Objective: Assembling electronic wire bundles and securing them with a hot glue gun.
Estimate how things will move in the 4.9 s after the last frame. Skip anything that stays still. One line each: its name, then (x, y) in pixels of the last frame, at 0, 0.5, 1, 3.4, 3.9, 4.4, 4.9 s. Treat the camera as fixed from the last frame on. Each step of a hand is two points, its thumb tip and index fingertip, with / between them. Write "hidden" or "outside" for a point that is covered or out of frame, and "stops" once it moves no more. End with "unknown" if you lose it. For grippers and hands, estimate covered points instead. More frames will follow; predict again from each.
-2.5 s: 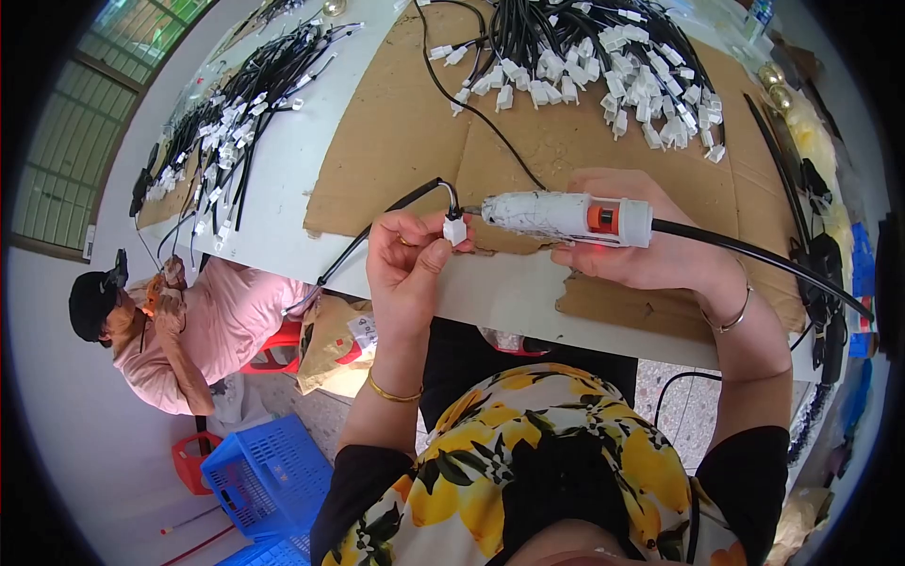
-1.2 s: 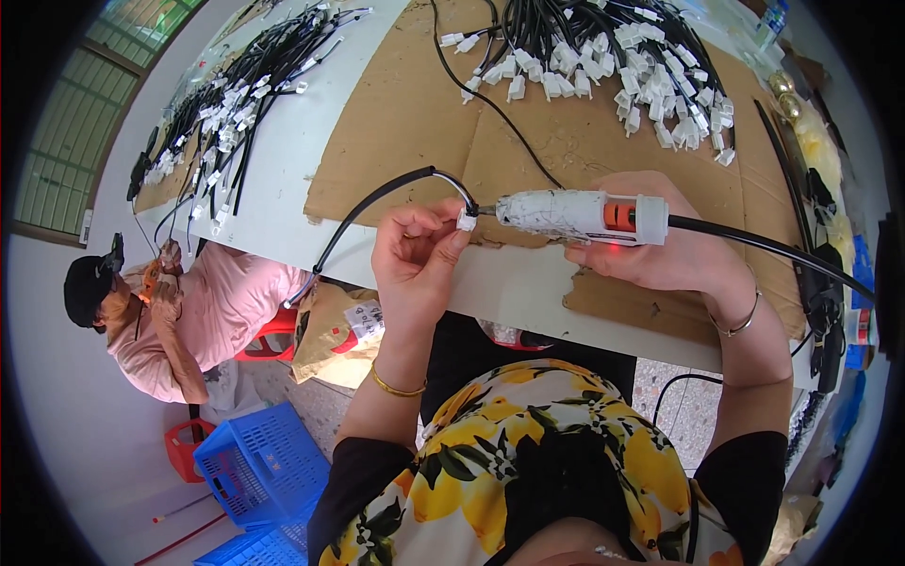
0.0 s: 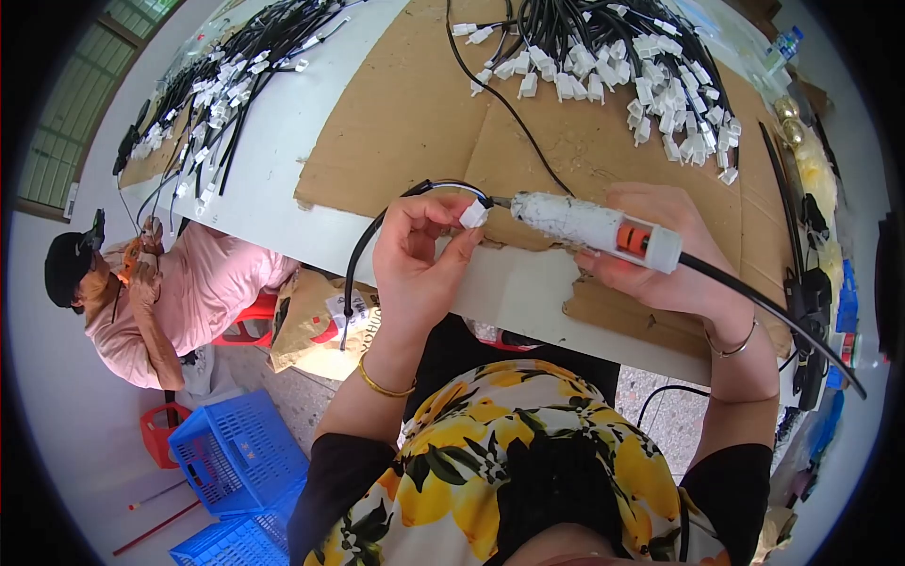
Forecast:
white hot glue gun: (597, 228) (590, 232) (595, 233) (656, 168) (649, 171) (642, 188) (592, 283)
short black cable with white connector: (389, 212) (388, 208) (393, 198) outside (369, 121) (421, 183) (499, 193)
left hand: (474, 236)/(447, 217) (472, 235)/(445, 216) (468, 231)/(442, 220) outside (298, 212)/(300, 212) (365, 292)/(363, 278) (410, 304)/(419, 287)
right hand: (596, 258)/(612, 241) (590, 261)/(605, 244) (587, 267)/(610, 245) (628, 225)/(624, 194) (622, 227)/(614, 189) (619, 242)/(614, 207) (591, 341)/(571, 274)

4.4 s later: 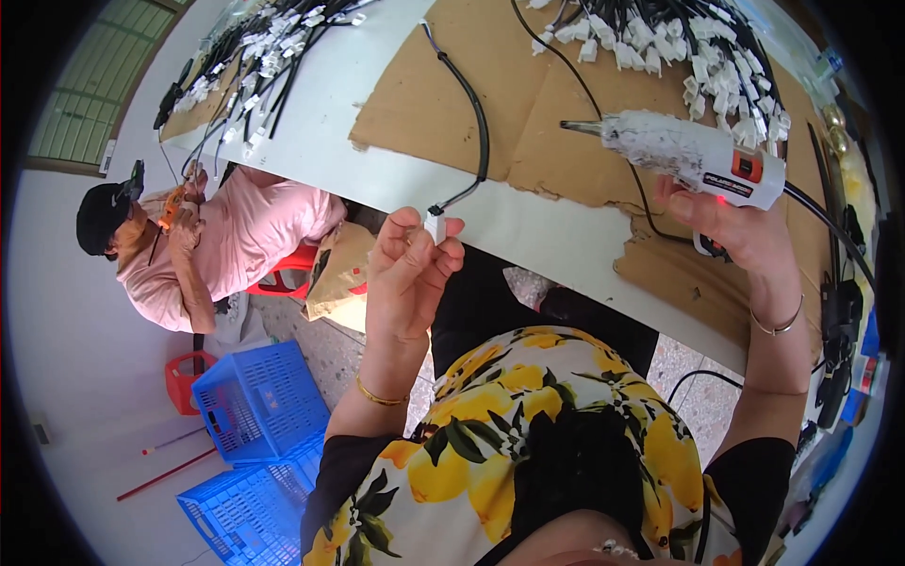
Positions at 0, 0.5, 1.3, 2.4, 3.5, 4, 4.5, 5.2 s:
white hot glue gun: (699, 156) (646, 243) (644, 246) (638, 255) (638, 254) (639, 243) stops
short black cable with white connector: (482, 130) (559, 147) (572, 146) (569, 144) (512, 134) (507, 132) (504, 133) (480, 130)
left hand: (417, 233)/(416, 219) (463, 248)/(473, 232) (489, 258)/(488, 238) (504, 260)/(493, 237) (505, 264)/(483, 239) stops
right hand: (675, 205)/(671, 173) (640, 303)/(627, 231) (637, 300)/(635, 246) (635, 291)/(657, 256) (636, 285)/(656, 250) (634, 283)/(650, 246) (639, 290)/(643, 246) (635, 280)/(654, 251)

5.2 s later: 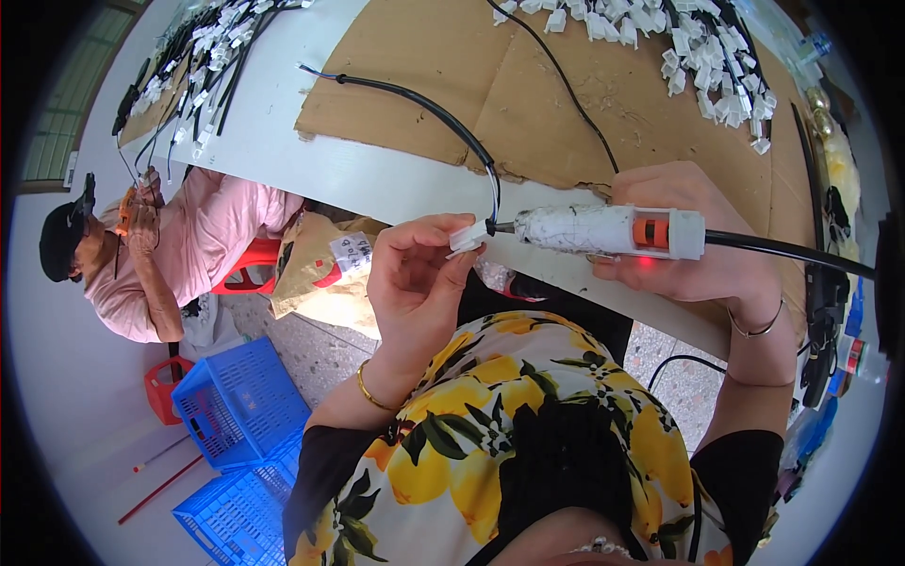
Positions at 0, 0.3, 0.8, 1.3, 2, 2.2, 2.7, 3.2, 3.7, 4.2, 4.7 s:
white hot glue gun: (614, 231) (610, 239) (618, 215) (629, 197) (636, 202) (637, 195) (630, 191) (627, 191) (624, 192) (632, 195) (602, 170)
short black cable with white connector: (431, 108) (433, 112) (433, 107) (462, 86) (350, 1) (377, 5) (400, 14) (338, 17) (331, 36) (340, 31) (335, 27)
left hand: (469, 258)/(438, 237) (471, 261)/(443, 242) (468, 257)/(440, 240) (427, 215)/(404, 198) (295, 39)/(292, 33) (307, 66)/(308, 54) (334, 81)/(332, 65) (265, 97)/(261, 91) (278, 118)/(273, 105) (281, 116)/(274, 97) (292, 72)/(276, 39)
right hand: (613, 268)/(633, 236) (605, 280)/(633, 242) (608, 260)/(627, 221) (614, 252)/(637, 211) (621, 261)/(652, 220) (622, 254)/(651, 215) (617, 250)/(639, 211) (616, 254)/(632, 209) (613, 251)/(631, 210) (620, 245)/(640, 212) (612, 222)/(613, 192)

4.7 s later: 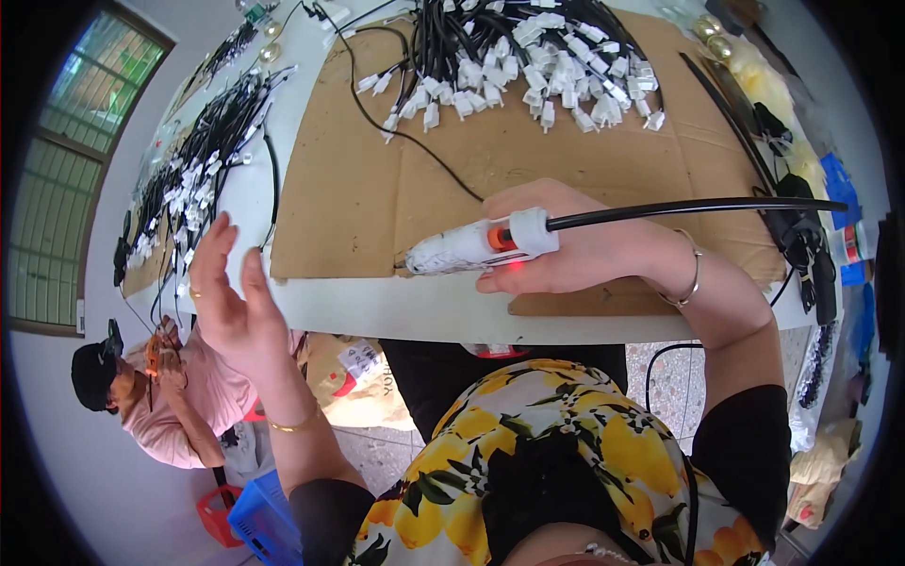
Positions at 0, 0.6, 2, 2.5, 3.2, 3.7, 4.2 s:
white hot glue gun: (478, 245) (477, 235) (511, 149) (549, 76) (552, 90) (556, 75) (625, 61)
left hand: (248, 250)/(228, 229) (667, 297)/(683, 256) (594, 276)/(613, 246) (340, 97)/(341, 92) (392, 77)/(391, 77) (397, 28)/(403, 25) outside
right hand: (495, 284)/(500, 255) (493, 264)/(488, 228) (520, 186)/(503, 152) (541, 113)/(536, 109) (538, 123)/(534, 114) (545, 121)/(537, 109) (607, 133)/(569, 109)

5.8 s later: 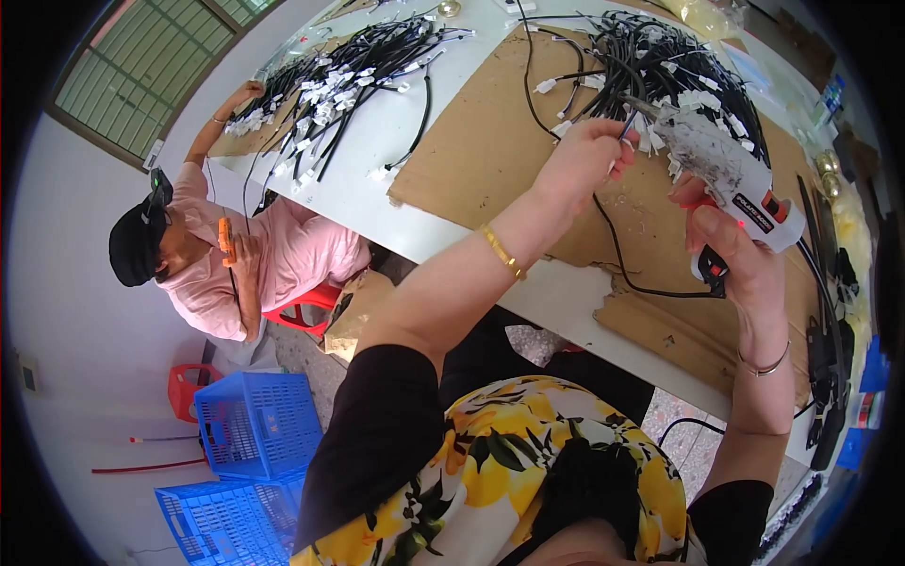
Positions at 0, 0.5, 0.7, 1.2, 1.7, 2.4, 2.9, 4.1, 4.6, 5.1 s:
white hot glue gun: (733, 177) (720, 166) (711, 163) (700, 189) (671, 209) (675, 212) (675, 216) (661, 212) stops
short black cable with white connector: (617, 96) (577, 105) (573, 100) (577, 99) (578, 103) (578, 97) (589, 101) (595, 110) stops
left hand: (625, 141)/(632, 136) (580, 198)/(587, 175) (571, 194)/(573, 172) (568, 195)/(570, 177) (570, 200)/(572, 185) (577, 204)/(584, 191) (578, 207)/(582, 195) (571, 207)/(571, 193) stops
right hand: (706, 206)/(688, 189) (693, 204)/(680, 186) (685, 203)/(675, 183) (673, 220)/(666, 197) (650, 245)/(649, 232) (657, 243)/(655, 230) (657, 249)/(655, 231) (649, 243)/(657, 229) stops

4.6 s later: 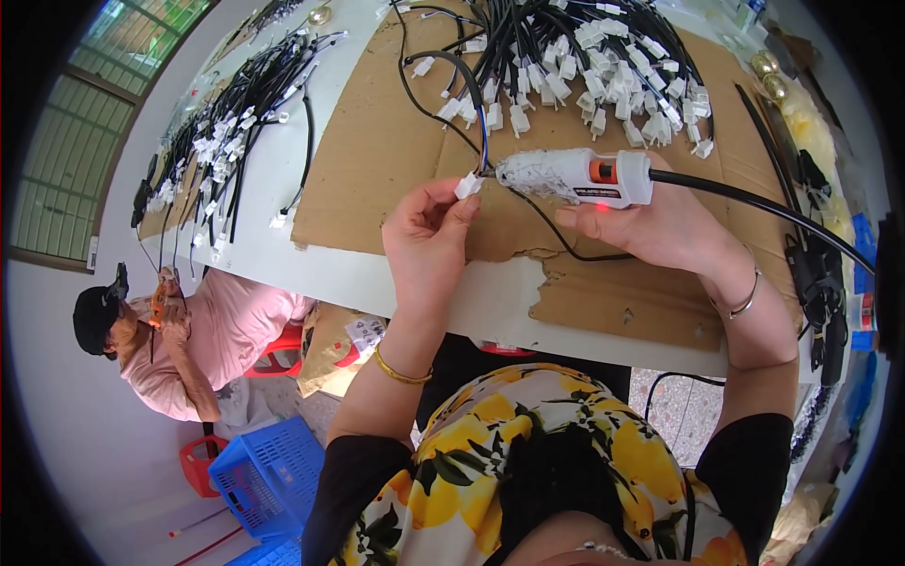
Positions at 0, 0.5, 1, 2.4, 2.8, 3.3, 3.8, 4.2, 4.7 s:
short black cable with white connector: (471, 81) (473, 80) (473, 80) (469, 80) (471, 82) (469, 80) (465, 82) (477, 81) (493, 80)

